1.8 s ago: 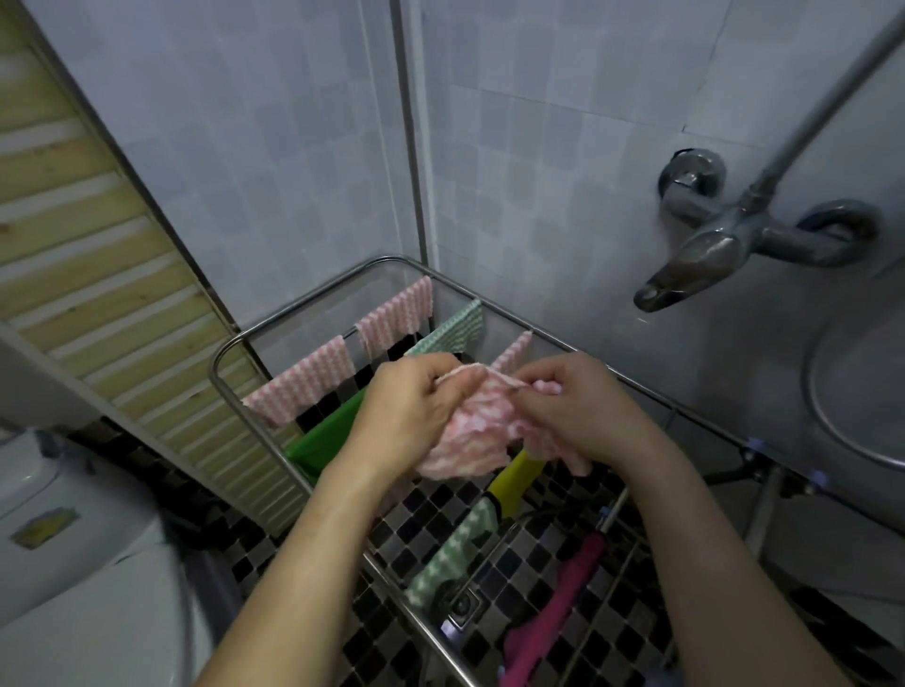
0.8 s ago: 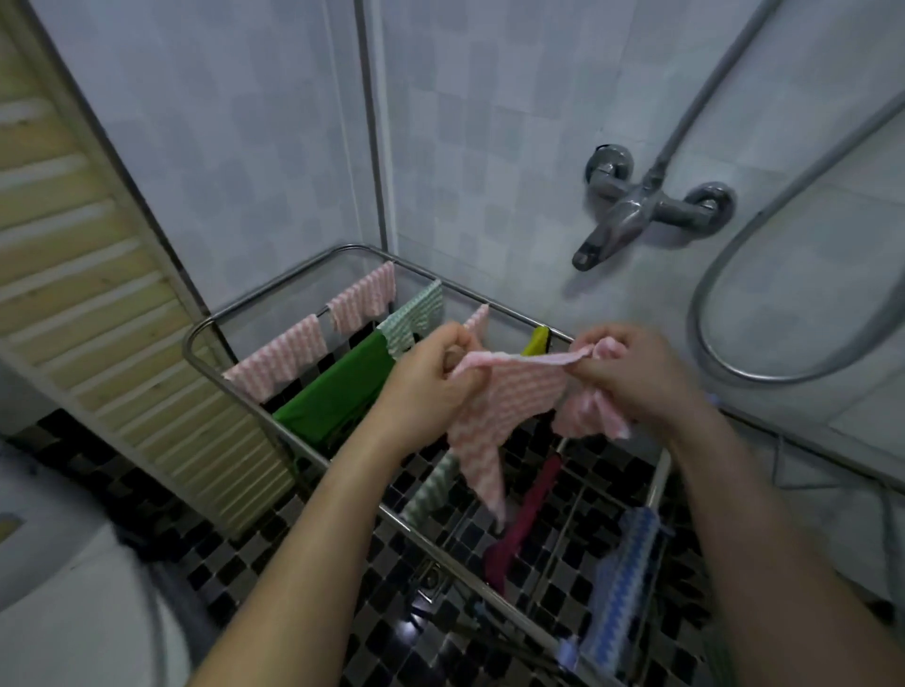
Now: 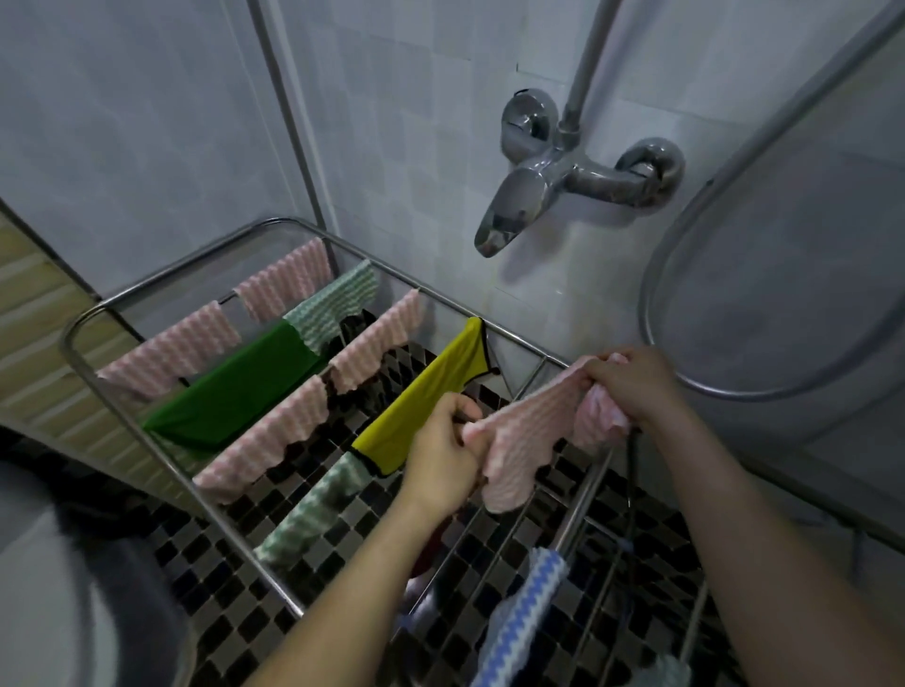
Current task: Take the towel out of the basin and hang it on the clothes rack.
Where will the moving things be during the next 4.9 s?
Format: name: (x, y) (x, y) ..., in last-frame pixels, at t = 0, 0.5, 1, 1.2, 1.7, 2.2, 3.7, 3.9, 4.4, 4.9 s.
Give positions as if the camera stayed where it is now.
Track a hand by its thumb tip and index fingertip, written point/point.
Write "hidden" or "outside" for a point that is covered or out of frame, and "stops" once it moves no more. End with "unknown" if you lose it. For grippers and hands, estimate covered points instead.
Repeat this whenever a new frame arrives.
pink zigzag towel: (526, 432) (512, 445) (510, 426) (511, 415) (519, 395) (521, 402) stops
pink zigzag towel: (601, 415) (562, 416) (548, 411) (545, 410) (562, 407) (533, 443) (595, 520) (598, 495) (602, 473) (613, 469)
left hand: (484, 430)/(483, 419) (470, 442)/(463, 442) (484, 440)/(486, 436) (487, 444)/(488, 435) (505, 423)/(509, 425) (501, 428)/(501, 455) (577, 441)/(569, 401) (552, 458)/(576, 456) (576, 448)/(583, 389) (579, 507)/(590, 481)
right hand: (590, 368)/(579, 374) (542, 374)/(547, 389) (543, 375)/(545, 387) (546, 372)/(545, 386) (564, 380)/(556, 380) (541, 417)/(517, 409) (661, 484)/(646, 488) (658, 480)/(652, 491) (645, 448)/(638, 452) (616, 432)/(619, 455)

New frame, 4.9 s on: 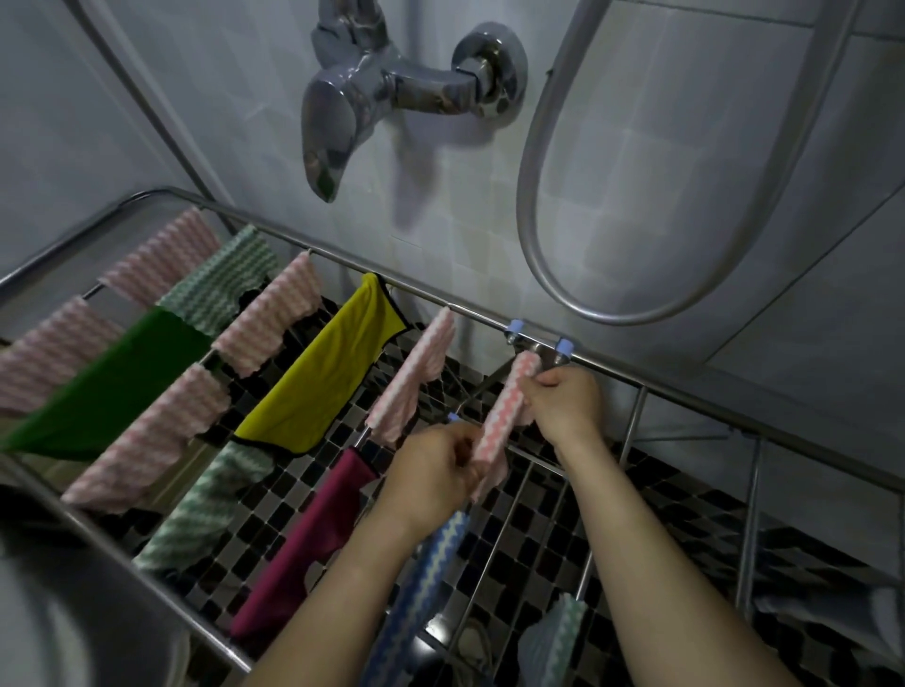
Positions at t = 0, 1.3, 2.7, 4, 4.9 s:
blue zigzag towel: (423, 592) (391, 638) hidden hidden hidden
left hand: (479, 461)/(491, 432) outside/(362, 683) unknown
right hand: (519, 376)/(521, 400) (410, 631)/(406, 587) unknown

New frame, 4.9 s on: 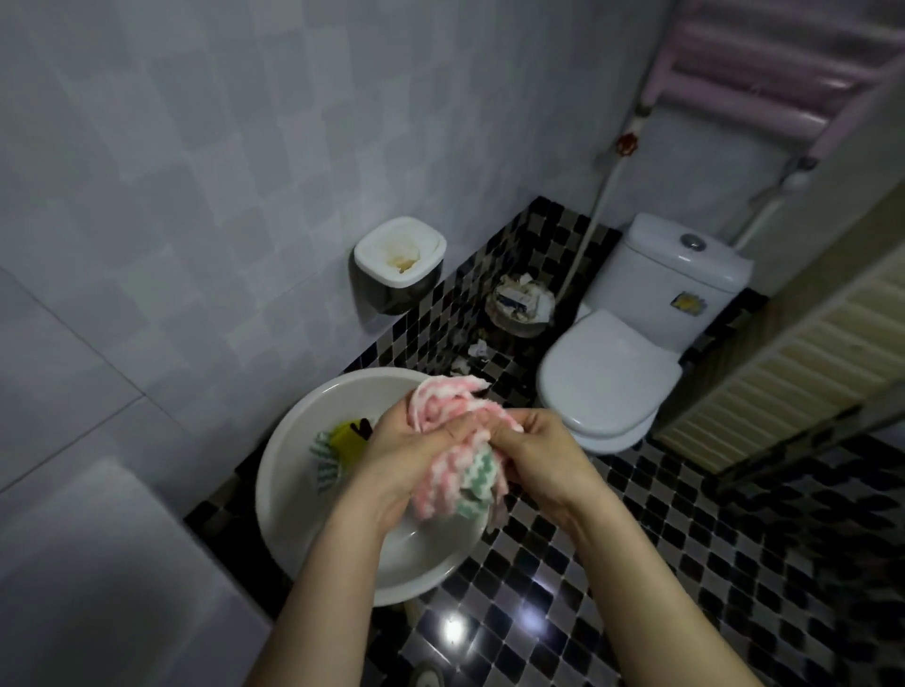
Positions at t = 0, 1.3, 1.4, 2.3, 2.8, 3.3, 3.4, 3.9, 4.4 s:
green zigzag towel: (478, 477) (817, 622) (868, 630) outside outside outside outside hidden outside
pink zigzag towel: (488, 425) outside outside hidden hidden hidden hidden hidden hidden
pink zigzag towel: (443, 439) outside outside hidden outside hidden hidden hidden outside
left hand: (478, 421)/(469, 400) outside outside outside outside unknown
right hand: (478, 411)/(466, 439) outside outside outside outside unknown

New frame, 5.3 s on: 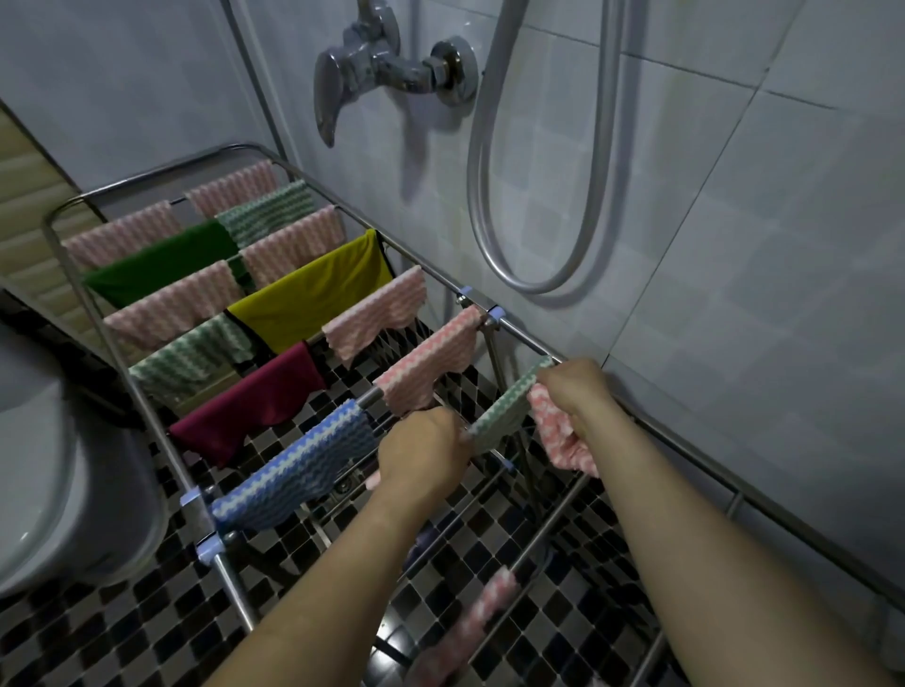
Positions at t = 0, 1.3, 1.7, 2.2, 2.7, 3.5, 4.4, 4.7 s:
green zigzag towel: (506, 408) hidden hidden (527, 419) stops
pink zigzag towel: (560, 432) (460, 531) (471, 618) (546, 585) (563, 555) (593, 479) (596, 481) (598, 490)
pink zigzag towel: (375, 480) (373, 606) (298, 621) (326, 591) (428, 550) (452, 594) (498, 606) (434, 545)
left hand: (462, 433)/(452, 442) (500, 504)/(465, 469) (380, 432)/(381, 452) (419, 450)/(435, 451) (498, 422)/(526, 425) (545, 529)/(525, 525) (563, 517)/(537, 524) (563, 524)/(542, 522)
right hand: (534, 369)/(543, 378) (501, 495)/(460, 424) (531, 467)/(523, 447) (653, 534)/(646, 539) (648, 493)/(643, 508) (638, 439)/(634, 474) (623, 423)/(613, 460) (629, 418)/(614, 458)

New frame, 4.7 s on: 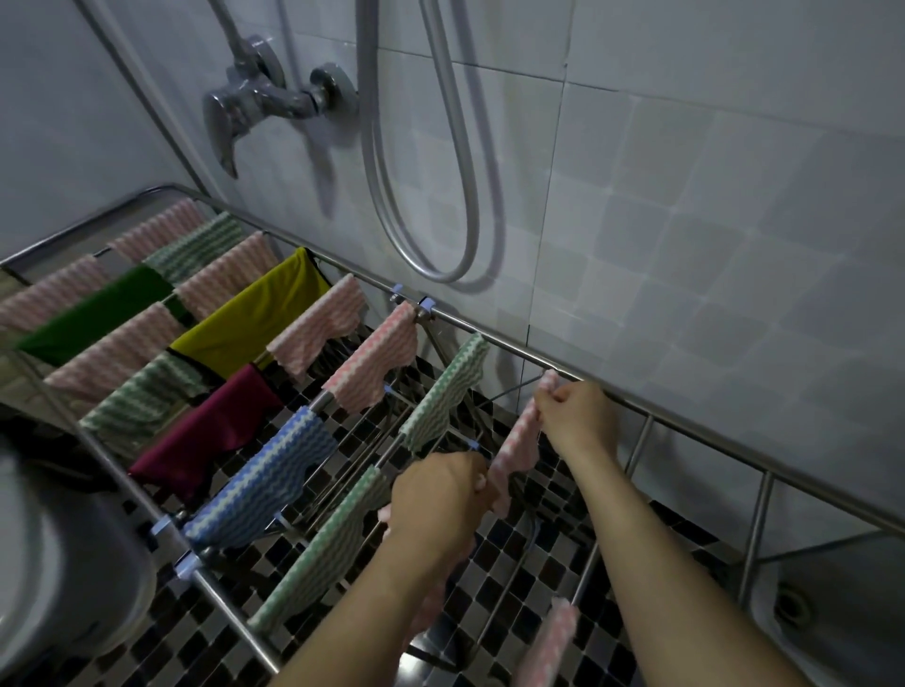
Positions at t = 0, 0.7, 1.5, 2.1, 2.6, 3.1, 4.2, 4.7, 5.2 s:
pink zigzag towel: (387, 517) (373, 571) outside outside (704, 610) (611, 500) (590, 494) (609, 509) (608, 513)
left hand: (498, 475)/(481, 477) (363, 491)/(373, 458) outside outside (636, 649)/(695, 596) (564, 588)/(567, 504) (575, 557)/(552, 491) (599, 556)/(590, 547) (604, 559)/(592, 565)
right hand: (547, 374)/(543, 412) (369, 523)/(354, 520) outside outside (736, 500)/(728, 495) (670, 427)/(655, 420) (640, 415)/(637, 410) (627, 482)/(607, 468) (632, 485)/(613, 468)

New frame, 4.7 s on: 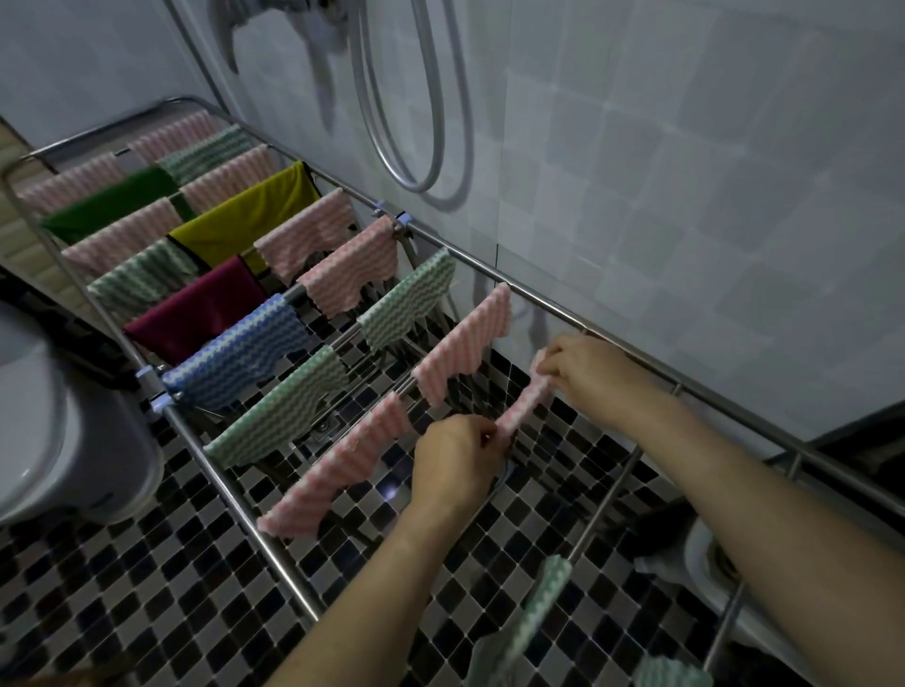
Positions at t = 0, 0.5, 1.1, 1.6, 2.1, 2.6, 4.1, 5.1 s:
pink zigzag towel: (335, 466) (335, 466) (327, 477) (262, 514) outside hidden hidden hidden
left hand: (504, 427)/(501, 424) (507, 429)/(500, 438) (288, 504)/(287, 513) (204, 513)/(223, 488) outside outside outside outside
right hand: (548, 379)/(535, 368) (553, 382)/(539, 367) (346, 445)/(334, 423) (293, 461)/(288, 438) outside outside outside outside

